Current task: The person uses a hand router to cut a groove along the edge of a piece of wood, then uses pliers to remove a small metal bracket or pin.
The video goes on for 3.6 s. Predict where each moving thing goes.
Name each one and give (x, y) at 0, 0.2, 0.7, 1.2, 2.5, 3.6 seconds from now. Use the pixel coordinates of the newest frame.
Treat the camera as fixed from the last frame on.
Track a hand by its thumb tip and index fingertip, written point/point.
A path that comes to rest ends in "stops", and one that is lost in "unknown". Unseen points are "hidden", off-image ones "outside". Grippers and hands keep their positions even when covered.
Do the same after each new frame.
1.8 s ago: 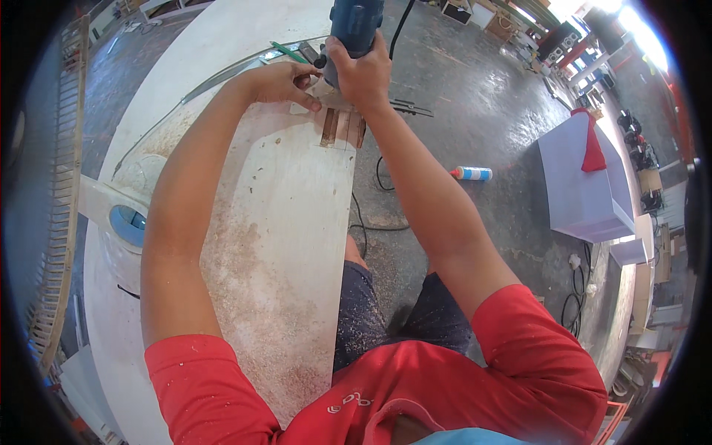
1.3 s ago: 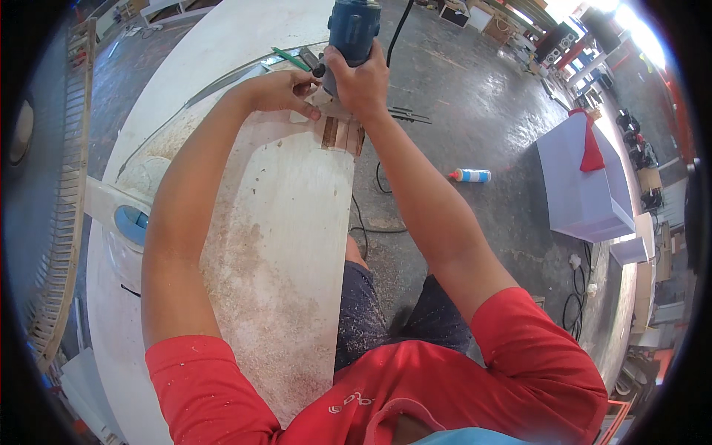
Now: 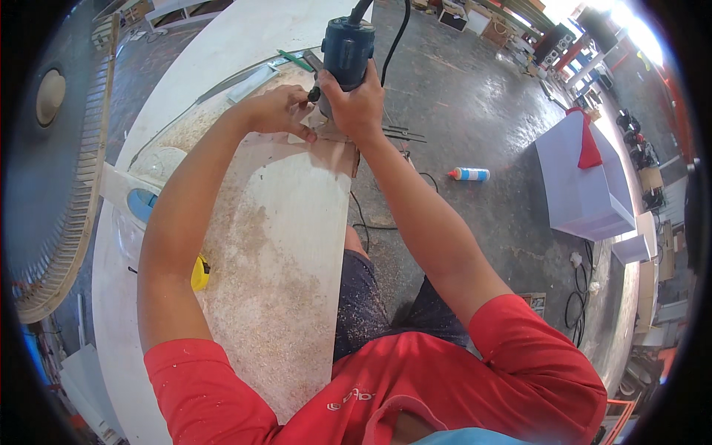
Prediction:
left hand: (311, 142)/(301, 112) (311, 145)/(304, 110) (310, 148)/(311, 111) (311, 143)/(315, 103) (314, 133)/(309, 101) (319, 122)/(309, 100)
right hand: (323, 75)/(348, 60) (321, 78)/(345, 66) (321, 83)/(348, 69) (322, 81)/(348, 66) (325, 75)/(349, 60) (329, 59)/(353, 50)

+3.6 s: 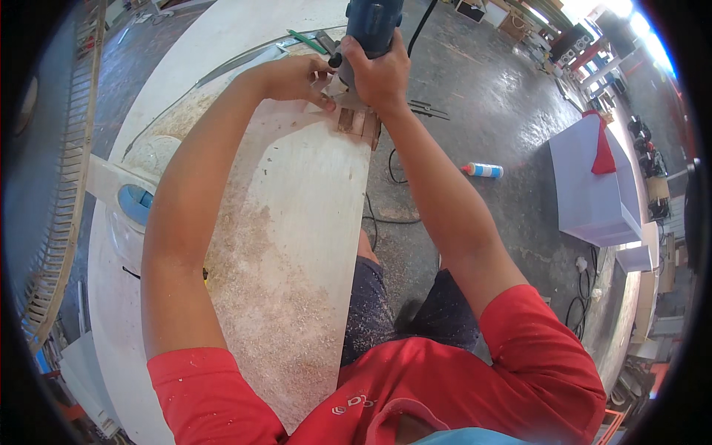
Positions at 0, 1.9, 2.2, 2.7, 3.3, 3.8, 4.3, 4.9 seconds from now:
blue hand router: (367, 42) (368, 40) (372, 38) (379, 35) (380, 29) (379, 21) (381, 23) (375, 29)
left hand: (331, 110)/(320, 85) (332, 100)/(326, 69) (333, 102)/(335, 62) (339, 105)/(340, 67) (339, 96)/(342, 60) (343, 88)/(345, 61) (343, 90)/(343, 62) (336, 96)/(336, 60)
right hand: (345, 41)/(371, 33) (349, 31)/(372, 23) (348, 32)/(374, 23) (356, 34)/(374, 26) (358, 26)/(375, 21) (362, 17)/(380, 17) (359, 20)/(380, 17) (354, 26)/(374, 22)

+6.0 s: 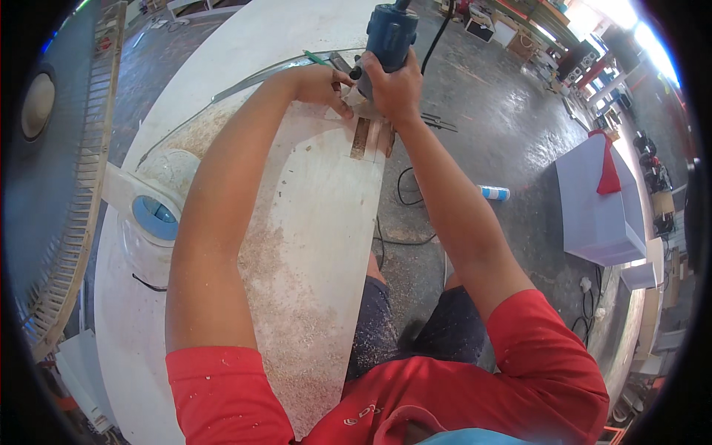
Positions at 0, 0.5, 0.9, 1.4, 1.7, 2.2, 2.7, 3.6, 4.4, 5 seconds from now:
blue hand router: (385, 58) (387, 44) (386, 48) (383, 63) (382, 65) (382, 63) (382, 66) (382, 68) (383, 51) (380, 73)
left hand: (347, 119)/(347, 88) (355, 94)/(355, 91) (352, 107)/(352, 87) (344, 123)/(346, 91) (340, 125)/(332, 96) (341, 125)/(341, 94) (341, 127)/(341, 94) (343, 128)/(343, 94) (346, 116)/(348, 85) (333, 145)/(332, 106)
right hand: (365, 55)/(388, 49) (372, 34)/(388, 45) (370, 41)/(387, 46) (364, 57)/(386, 52) (360, 63)/(387, 56) (361, 60)/(386, 53) (360, 65)/(386, 56) (360, 68)/(385, 59) (367, 49)/(385, 48) (360, 72)/(380, 69)

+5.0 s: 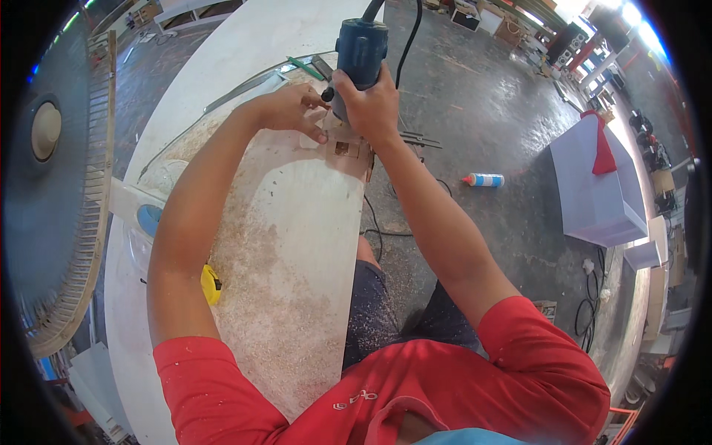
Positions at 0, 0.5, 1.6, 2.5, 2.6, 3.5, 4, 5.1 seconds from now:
blue hand router: (358, 72) (353, 93) (357, 66) (356, 68) (355, 69) (353, 70) (354, 70) (359, 63)
left hand: (320, 144)/(318, 108) (319, 166)/(320, 128) (326, 135)/(320, 112) (324, 133)/(314, 106) (324, 134)/(312, 108) (325, 132)/(314, 107) (325, 131)/(315, 106) (328, 127)/(319, 101)
right hand: (337, 74)/(358, 68) (326, 105)/(355, 88) (337, 70)/(362, 59) (335, 73)/(358, 64) (335, 73)/(357, 63) (334, 77)/(360, 63) (334, 76)/(357, 63) (337, 70)/(362, 56)

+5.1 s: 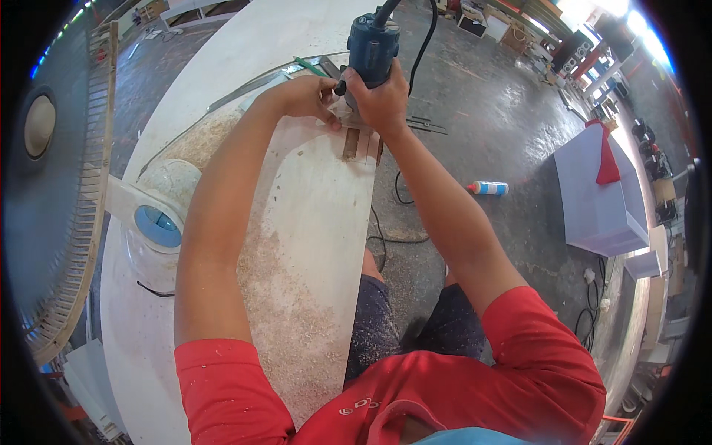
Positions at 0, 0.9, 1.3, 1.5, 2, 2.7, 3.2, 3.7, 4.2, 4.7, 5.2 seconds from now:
blue hand router: (368, 66) (363, 76) (361, 78) (364, 75) (362, 82) (364, 92) (363, 93) (368, 94) (371, 81) (370, 86) (369, 97)
left hand: (335, 130)/(326, 104) (330, 138)/(320, 112) (330, 138)/(320, 112) (326, 140)/(326, 113) (326, 147)/(331, 114) (325, 161)/(329, 126) (322, 162)/(325, 125) (330, 162)/(319, 127) (332, 155)/(331, 120) (328, 161)/(323, 135) (321, 173)/(322, 134)
right hand: (347, 72)/(373, 59) (341, 82)/(370, 66) (341, 83)/(369, 68) (343, 80)/(371, 66) (339, 91)/(371, 70) (337, 103)/(370, 80) (336, 106)/(367, 84) (339, 106)/(369, 82) (345, 85)/(371, 71) (346, 86)/(368, 79) (339, 107)/(368, 91)

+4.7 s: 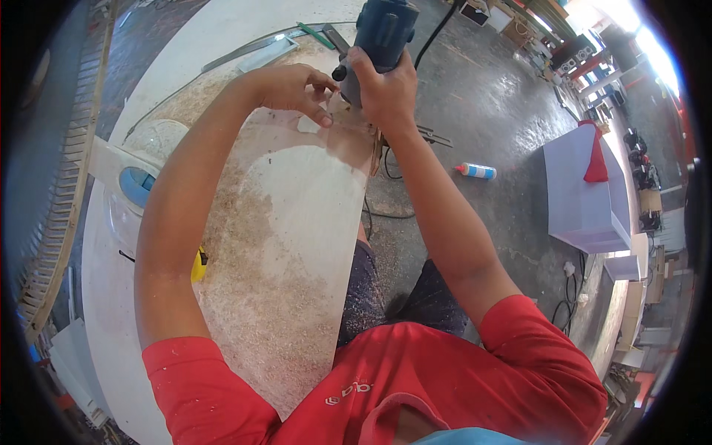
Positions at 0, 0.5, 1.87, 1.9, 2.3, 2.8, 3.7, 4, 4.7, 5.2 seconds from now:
blue hand router: (376, 55) (375, 65) (367, 71) (369, 71) (372, 73) (374, 74) (373, 66) (373, 71) (364, 71) (358, 72)
left hand: (325, 127)/(321, 100) (317, 138)/(320, 99) (322, 134)/(316, 98) (321, 135)/(316, 99) (321, 138)/(319, 100) (321, 139)/(329, 94) (325, 129)/(322, 92) (323, 138)/(313, 104) (320, 140)/(316, 101) (321, 138)/(329, 87)
right hand: (354, 51)/(375, 48) (345, 71)/(374, 59) (339, 79)/(377, 60) (339, 81)/(377, 62) (340, 82)/(376, 63) (343, 82)/(378, 62) (342, 74)/(376, 60) (339, 82)/(375, 65) (334, 87)/(368, 64) (331, 85)/(368, 65)

